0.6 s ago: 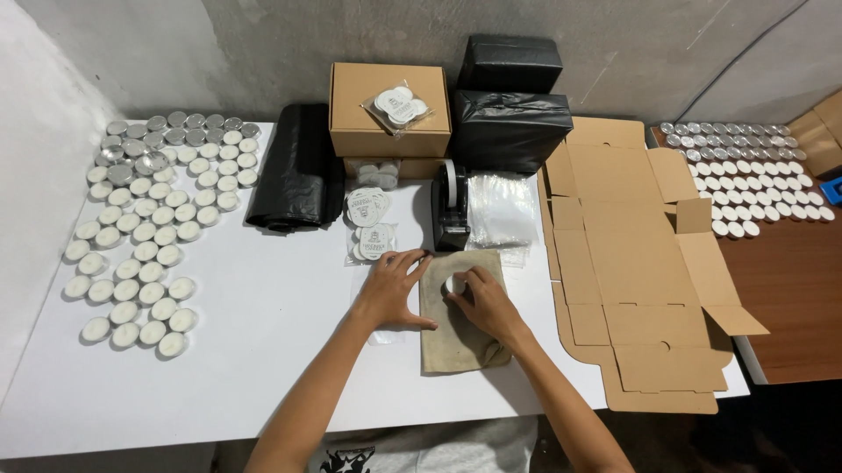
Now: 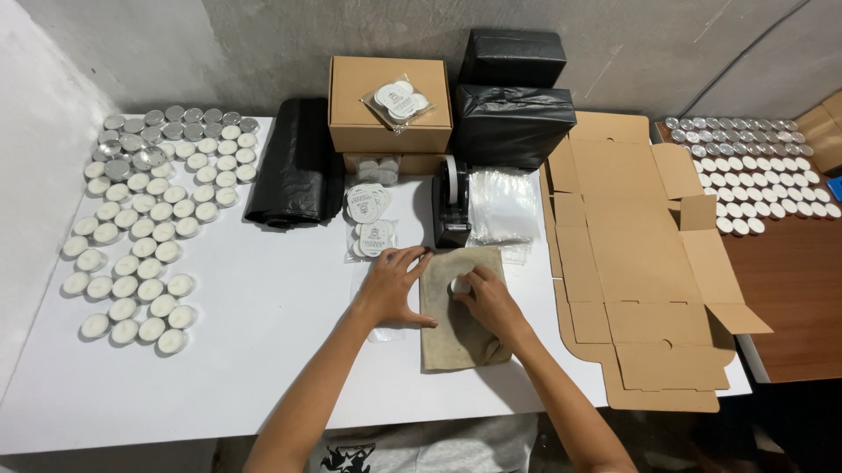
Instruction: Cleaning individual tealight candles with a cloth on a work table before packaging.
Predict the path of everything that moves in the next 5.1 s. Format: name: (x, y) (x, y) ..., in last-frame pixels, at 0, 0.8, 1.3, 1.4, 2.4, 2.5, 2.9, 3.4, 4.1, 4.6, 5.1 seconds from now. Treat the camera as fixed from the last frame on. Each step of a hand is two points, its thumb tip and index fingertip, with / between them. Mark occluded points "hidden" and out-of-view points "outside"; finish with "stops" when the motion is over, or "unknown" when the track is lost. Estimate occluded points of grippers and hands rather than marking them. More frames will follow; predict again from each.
white tealight candle: (459, 285) (458, 304) (453, 267) (453, 267) (438, 293) (429, 310) (414, 325) (414, 323) (400, 340) stops
clear plastic bag: (388, 305) (388, 305) (388, 305) (388, 305) (388, 305) (388, 305) (370, 311) (366, 317) (359, 308) (373, 302) (376, 301)
white tealight candle: hidden hidden hidden hidden (379, 297) (379, 297) (379, 297) (379, 297) (356, 292) (379, 286) (387, 281)
left hand: (438, 326)/(432, 256) (439, 326)/(432, 256) (439, 297)/(434, 250) (435, 292)/(429, 249) (399, 359)/(390, 329) (402, 358)/(392, 333) (369, 333)/(374, 325) (370, 341)/(367, 337) (368, 326)/(371, 324) (366, 323)/(371, 320) (371, 320)/(369, 305)
right hand: (457, 295)/(463, 280) (454, 316)/(461, 301) (446, 276)/(455, 262) (447, 276)/(456, 261) (434, 303)/(435, 282) (426, 321)/(423, 298) (414, 340)/(409, 317) (414, 336)/(410, 310) (398, 354)/(391, 328) (396, 362)/(395, 334) (399, 360)/(396, 333)

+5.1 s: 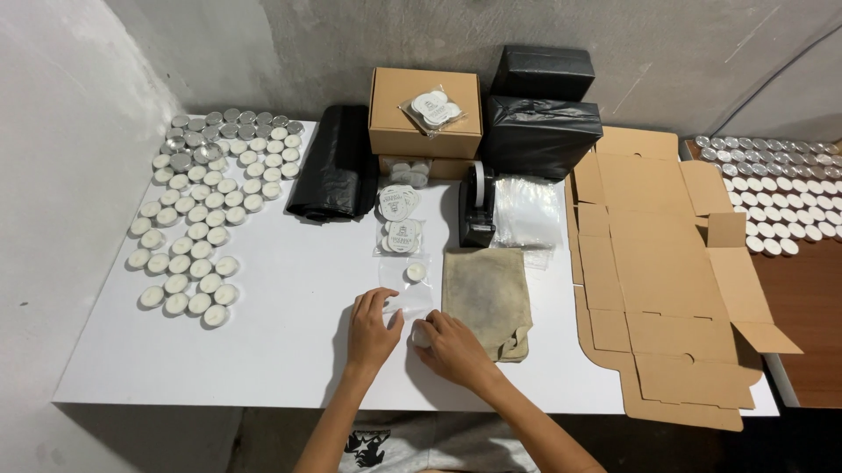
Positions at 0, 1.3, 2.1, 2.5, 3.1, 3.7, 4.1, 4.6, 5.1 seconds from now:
white tealight candle: (421, 335) (413, 319) (406, 303) (404, 302) (400, 293) (396, 291) (391, 288) (391, 278) (387, 275)
left hand: (397, 312)/(396, 297) (398, 317)/(398, 315) (395, 320)/(398, 319) (388, 321)/(395, 323) (382, 321)/(395, 310) (388, 320)/(391, 314) (383, 314)/(380, 308) (381, 319)/(390, 297) (383, 326)/(387, 291)
right hand: (421, 351)/(420, 326) (415, 330)/(415, 317) (409, 331)/(417, 304) (409, 332)/(412, 311) (410, 325)/(414, 304) (405, 325)/(409, 302) (404, 324)/(404, 301) (413, 308)/(415, 289) (412, 310)/(416, 285)

